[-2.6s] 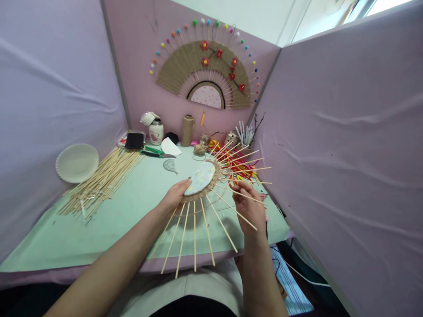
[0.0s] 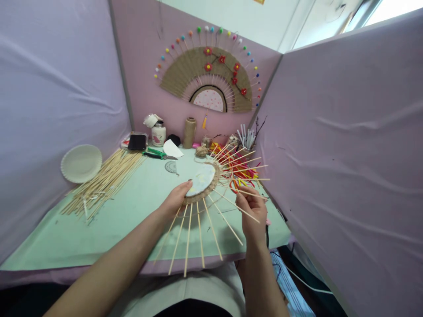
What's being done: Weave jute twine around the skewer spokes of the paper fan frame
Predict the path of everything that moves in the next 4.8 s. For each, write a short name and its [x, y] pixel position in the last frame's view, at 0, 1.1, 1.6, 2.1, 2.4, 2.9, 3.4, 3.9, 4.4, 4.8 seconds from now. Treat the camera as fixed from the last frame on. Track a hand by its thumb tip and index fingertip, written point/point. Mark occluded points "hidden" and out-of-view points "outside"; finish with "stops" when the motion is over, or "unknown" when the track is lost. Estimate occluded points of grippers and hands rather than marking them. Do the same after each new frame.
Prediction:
semicircular paper fan frame with skewer spokes: [206, 185] [209, 185] [211, 187] [210, 190] [209, 191] [201, 186] [173, 191] [176, 197] [187, 203] [189, 198]
jute twine strand: [231, 191] [227, 199] [233, 190] [234, 189] [233, 188] [232, 185] [227, 174] [223, 176] [219, 183] [215, 188]
left hand: [196, 181]/[198, 185] [195, 180]/[197, 179] [197, 183]/[198, 180] [198, 187]/[202, 184] [198, 187]/[201, 185] [189, 183]/[194, 180] [161, 188]/[165, 184] [163, 194]/[167, 191] [174, 200]/[178, 195] [175, 197]/[177, 192]
right hand: [238, 194]/[240, 187] [234, 196]/[234, 196] [242, 193]/[244, 187] [241, 193]/[242, 187] [235, 192]/[239, 183] [237, 181]/[237, 182] [233, 171]/[237, 167] [229, 171]/[232, 171] [218, 181]/[220, 179] [217, 192]/[213, 188]

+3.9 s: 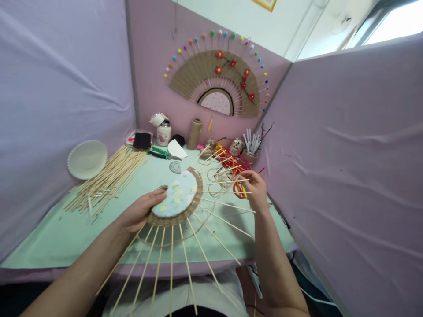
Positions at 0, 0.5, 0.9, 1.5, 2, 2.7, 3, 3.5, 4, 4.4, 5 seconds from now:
semicircular paper fan frame with skewer spokes: [182, 199] [194, 206] [196, 201] [201, 205] [201, 205] [188, 200] [188, 200] [188, 201] [193, 204] [194, 207] [195, 207]
pink hot glue gun: [281, 222] [281, 222] [281, 222] [281, 222] [281, 222] [262, 210] [262, 210] [282, 200] [292, 200] [245, 202] [246, 201]
jute twine strand: [231, 180] [227, 187] [224, 192] [220, 189] stops
left hand: [170, 195]/[174, 192] [182, 202]/[185, 197] [183, 199]/[183, 193] [178, 192]/[171, 200] [203, 187]/[202, 188] [191, 180]/[191, 183] [192, 180]/[191, 183] [192, 181]/[192, 184] [197, 184]/[196, 186] [201, 189]/[199, 190] [202, 189]/[199, 190]
right hand: [237, 175]/[240, 175] [225, 184]/[227, 183] [224, 196]/[220, 191] [211, 196]/[197, 194] [214, 195]/[201, 197] [260, 209]/[270, 206] [257, 211]/[265, 209] [280, 200]/[278, 202] [281, 201]/[277, 198] [237, 207]/[234, 212] [236, 206]/[236, 214]

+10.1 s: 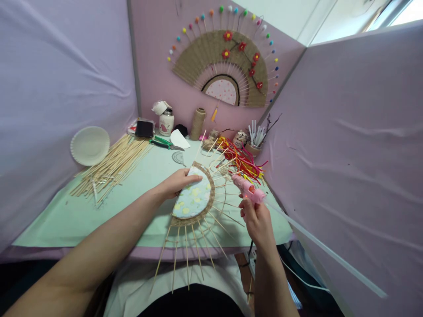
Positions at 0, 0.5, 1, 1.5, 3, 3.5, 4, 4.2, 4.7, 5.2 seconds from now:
semicircular paper fan frame with skewer spokes: [198, 196] [193, 187] [193, 195] [193, 202] [192, 203] [191, 198] [189, 197] [190, 199] stops
pink hot glue gun: [251, 192] [282, 196] [261, 200] [265, 202] stops
jute twine strand: [225, 179] [225, 179] [225, 179] [235, 180] [230, 180] [228, 168] [230, 154] [233, 152] [235, 150] [238, 152]
left hand: [205, 179]/[203, 179] [194, 167]/[196, 170] [197, 173]/[200, 178] [202, 180]/[203, 185] [202, 182]/[202, 186] [197, 176]/[200, 181] [195, 175]/[199, 180] [197, 177]/[200, 182] stops
right hand: [244, 195]/[239, 206] [274, 196]/[271, 196] [259, 190]/[259, 186] [236, 177]/[235, 177] [228, 178]/[228, 179] [227, 165]/[226, 165] [232, 153]/[231, 152] [233, 150]/[233, 150] [237, 148]/[238, 146] [240, 150]/[240, 148]

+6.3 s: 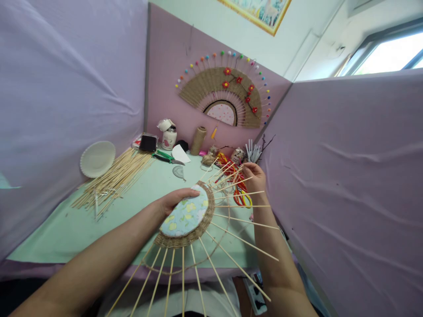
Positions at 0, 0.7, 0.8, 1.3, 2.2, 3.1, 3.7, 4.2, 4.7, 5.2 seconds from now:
semicircular paper fan frame with skewer spokes: [190, 217] [194, 212] [195, 212] [201, 206] [203, 208] [205, 207] [209, 211] stops
pink hot glue gun: [263, 218] [263, 218] [263, 218] [263, 218] [261, 219] [309, 210] [230, 180] [221, 180] stops
jute twine strand: [238, 171] [216, 180] [214, 181] [226, 185] [212, 182] stops
left hand: [200, 196]/[201, 201] [201, 190]/[202, 194] [202, 190]/[202, 193] [200, 188]/[201, 187] [195, 189]/[198, 185] [197, 189]/[200, 185] [204, 193]/[207, 190] stops
right hand: [243, 166]/[244, 165] [215, 179]/[215, 180] [212, 182]/[212, 182] [229, 184]/[228, 181] [258, 222]/[264, 219] [303, 209]/[298, 211] [232, 184]/[223, 191] [226, 180]/[217, 191] stops

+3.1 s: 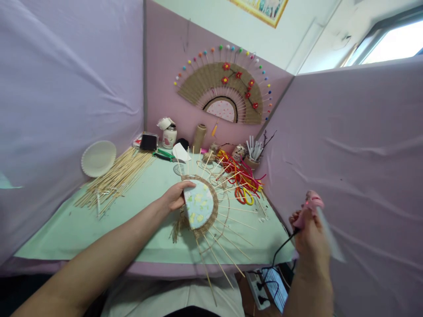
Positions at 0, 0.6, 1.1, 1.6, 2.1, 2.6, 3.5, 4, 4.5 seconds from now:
semicircular paper fan frame with skewer spokes: [205, 204] [209, 208] [208, 208] [208, 208] [208, 208] [208, 209] [193, 199] [192, 217] [193, 222]
pink hot glue gun: [311, 206] [227, 177] [219, 176] [219, 177] [219, 177] [219, 177] [265, 209] [263, 215] [263, 215]
left hand: [197, 186]/[200, 183] [204, 191]/[207, 188] [204, 191]/[208, 187] [204, 191]/[209, 187] [203, 191]/[207, 187] [203, 192]/[207, 187] [191, 178]/[194, 178] [204, 195]/[204, 196] [206, 199]/[207, 200]
right hand: [305, 205]/[299, 207] [231, 181]/[223, 188] [225, 177]/[217, 189] [224, 178]/[218, 190] [224, 177]/[218, 190] [224, 177]/[219, 190] [263, 206]/[265, 211] [233, 183]/[232, 178] [225, 183]/[227, 185]

